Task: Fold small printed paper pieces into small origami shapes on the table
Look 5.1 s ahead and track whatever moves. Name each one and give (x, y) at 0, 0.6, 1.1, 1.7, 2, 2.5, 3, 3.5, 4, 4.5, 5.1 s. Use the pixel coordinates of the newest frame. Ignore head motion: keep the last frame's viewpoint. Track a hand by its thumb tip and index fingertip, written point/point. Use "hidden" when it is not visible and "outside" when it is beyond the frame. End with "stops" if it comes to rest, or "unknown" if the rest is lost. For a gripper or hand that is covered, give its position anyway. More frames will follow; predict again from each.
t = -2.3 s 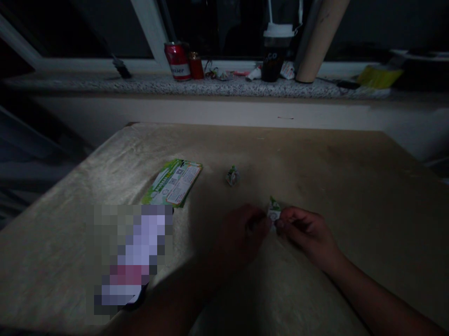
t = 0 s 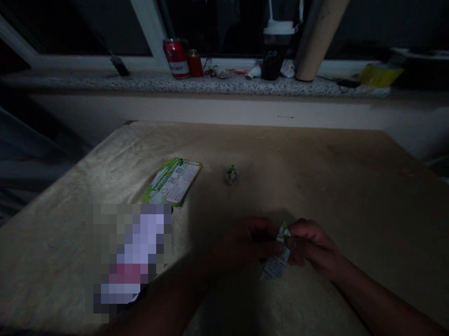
green and white folded paper origami: (278, 254) (279, 265) (273, 233) (273, 227) (272, 224) (272, 226) (274, 225) (274, 222) (275, 221) (269, 221) (274, 219)
left hand: (291, 252)/(279, 252) (293, 262)/(275, 260) (277, 224)/(270, 233) (267, 220)/(268, 224) (270, 226)/(267, 229) (268, 226)/(266, 234) (270, 227)/(267, 231) (275, 226)/(269, 230) (276, 229)/(275, 226) (271, 222)/(277, 220) (274, 220)/(277, 224)
right hand: (287, 239)/(295, 264) (284, 237)/(299, 263) (279, 226)/(282, 242) (276, 227)/(269, 231) (275, 223)/(276, 232) (275, 224)/(279, 235) (277, 224)/(282, 236) (276, 225)/(283, 236) (275, 226)/(284, 235) (275, 229)/(270, 220) (276, 228)/(271, 220)

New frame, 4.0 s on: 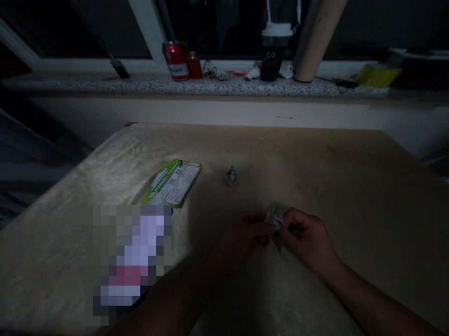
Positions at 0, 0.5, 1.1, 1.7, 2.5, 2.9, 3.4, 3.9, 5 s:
green and white folded paper origami: (274, 222) (268, 222) (273, 220) (272, 217) (252, 178) (245, 177) stops
colorful printed paper sheet: (177, 183) (177, 183) (177, 183) (177, 183) (177, 183) (177, 183) (177, 183) (177, 183) (182, 174)
left hand: (276, 230)/(275, 227) (271, 222)/(277, 220) (274, 221)/(277, 225) (266, 211)/(267, 212) (260, 215)/(257, 217) (263, 220)/(261, 219) (257, 220)/(255, 219) (189, 192)/(186, 183) (181, 182)/(177, 186)
right hand: (275, 227)/(283, 236) (275, 230)/(270, 220) (275, 229)/(271, 221) (278, 224)/(279, 217) (261, 179)/(261, 183) (256, 177)/(256, 182) (264, 183)/(264, 190) (258, 208)/(259, 218) (259, 213)/(262, 224)

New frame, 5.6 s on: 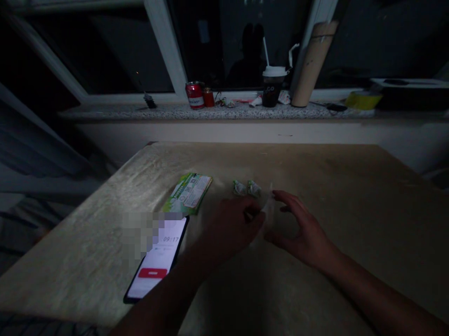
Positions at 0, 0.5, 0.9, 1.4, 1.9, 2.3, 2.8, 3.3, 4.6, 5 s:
colorful printed paper sheet: (267, 211) (282, 217) (280, 221) stops
left hand: (263, 214)/(264, 218) (272, 212)/(264, 203) (277, 219)/(272, 220) (273, 218)/(268, 217) (269, 218)/(266, 217) stops
right hand: (267, 233)/(271, 196) (281, 219)/(281, 209) (280, 221)/(281, 210) (285, 217)/(283, 212) (284, 218)/(284, 214) stops

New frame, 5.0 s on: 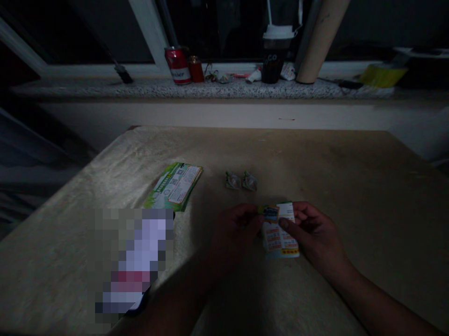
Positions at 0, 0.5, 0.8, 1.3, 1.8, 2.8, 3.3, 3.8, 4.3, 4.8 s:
left hand: (265, 218)/(266, 214) (266, 217)/(265, 215) (264, 216)/(265, 214) (265, 219)/(266, 219) (273, 230)/(275, 222) (271, 232)/(273, 225) (272, 231)/(273, 227) (270, 227)/(271, 224) stops
right hand: (280, 219)/(284, 214) (280, 219)/(284, 214) (278, 220)/(284, 212) (272, 229)/(278, 201) (276, 223)/(284, 200) stops

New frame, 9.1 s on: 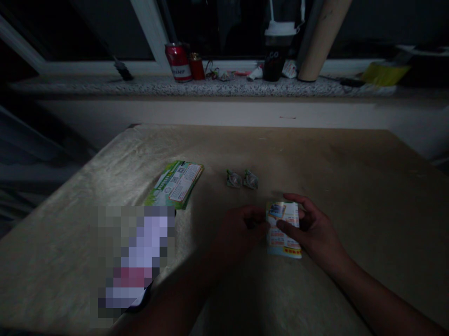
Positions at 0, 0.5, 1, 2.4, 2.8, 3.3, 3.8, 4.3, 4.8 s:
colorful printed paper sheet: (283, 230) (282, 229) (282, 230) (282, 229) (281, 229) (281, 229) (281, 229) (279, 224) (275, 222)
left hand: (269, 226)/(270, 219) (269, 225)/(268, 215) (269, 225)/(268, 214) (268, 224)/(267, 214) (268, 224)/(266, 213) (267, 224)/(264, 210) (267, 223)/(258, 217) (263, 220)/(254, 216) (260, 216)/(250, 213)
right hand: (277, 222)/(284, 199) (277, 222)/(283, 199) (277, 222)/(283, 199) (278, 223)/(285, 198) (278, 223)/(284, 198) (278, 223)/(285, 198) (278, 222)/(285, 197) (282, 218)/(288, 197) (287, 216)/(295, 203)

